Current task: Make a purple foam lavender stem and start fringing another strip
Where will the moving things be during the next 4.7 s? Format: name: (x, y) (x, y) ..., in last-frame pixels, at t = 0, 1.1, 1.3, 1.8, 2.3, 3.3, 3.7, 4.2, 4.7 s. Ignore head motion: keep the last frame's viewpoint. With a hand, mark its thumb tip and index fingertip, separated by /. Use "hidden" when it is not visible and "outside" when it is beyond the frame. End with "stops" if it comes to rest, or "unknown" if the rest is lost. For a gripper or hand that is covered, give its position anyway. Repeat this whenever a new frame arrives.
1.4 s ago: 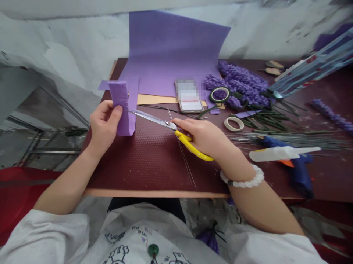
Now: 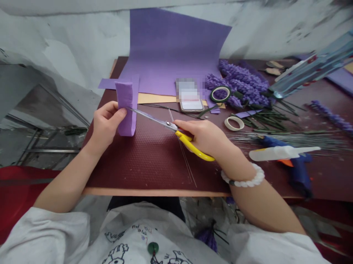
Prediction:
folded purple foam strip: (127, 109) (125, 106) (125, 106) (127, 107) (126, 106) (126, 105) (127, 105) (120, 102) (122, 102)
left hand: (126, 109)/(124, 112) (124, 106)/(122, 109) (124, 107)/(123, 110) (126, 108)/(124, 112) (126, 108)/(124, 112) (126, 107)/(124, 109) (125, 108)/(125, 109) (120, 103)/(119, 106) (122, 105)/(122, 108)
right hand: (180, 134)/(173, 128) (179, 133)/(172, 123) (180, 133)/(172, 124) (179, 134)/(172, 126) (180, 134)/(173, 127) (179, 134)/(170, 124) (179, 134)/(172, 127) (179, 131)/(171, 117) (179, 131)/(172, 122)

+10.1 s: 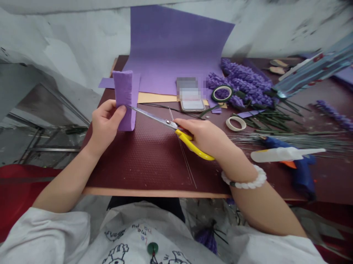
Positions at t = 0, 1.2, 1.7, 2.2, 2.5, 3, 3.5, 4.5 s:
yellow and red handled scissors: (175, 127) (175, 126) (175, 127) (175, 127) (175, 128) (175, 128) (175, 126) (179, 116)
right hand: (179, 133)/(172, 125) (179, 132)/(172, 122) (180, 133)/(173, 123) (179, 134)/(172, 124) (179, 134)/(172, 125) (180, 134)/(172, 126) (179, 132)/(174, 123) (180, 127)/(177, 102)

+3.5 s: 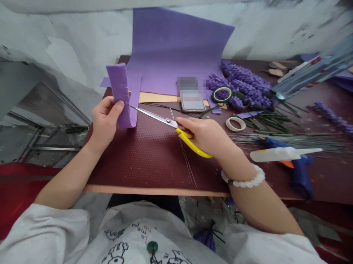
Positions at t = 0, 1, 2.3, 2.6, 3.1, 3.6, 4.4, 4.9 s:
folded purple foam strip: (121, 95) (126, 95) (138, 107) (139, 108) (140, 109) (141, 110) (138, 105) (137, 103)
yellow and red handled scissors: (175, 125) (179, 115) (171, 125) stops
left hand: (123, 102)/(123, 105) (126, 105)/(126, 105) (145, 118)/(144, 116) (144, 119)/(142, 119) (142, 122)/(142, 122) (140, 124)/(143, 123) (142, 119)/(141, 117) (141, 119)/(141, 116)
right hand: (180, 132)/(174, 123) (181, 126)/(178, 101) (173, 133)/(168, 116) (172, 135)/(166, 117) (172, 136)/(166, 119) (172, 136)/(167, 122) (171, 135)/(166, 116) (171, 135)/(166, 117)

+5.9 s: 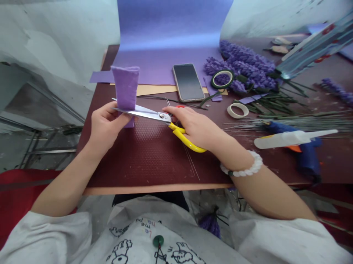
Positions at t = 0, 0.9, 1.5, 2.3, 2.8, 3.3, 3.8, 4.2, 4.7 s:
left hand: (134, 113)/(132, 110) (135, 113)/(133, 111) (136, 115)/(136, 113) (135, 113)/(133, 110) (139, 114)/(136, 111) (140, 117)/(138, 115) (135, 113)/(133, 111) (138, 114)/(135, 111) (138, 114)/(136, 110)

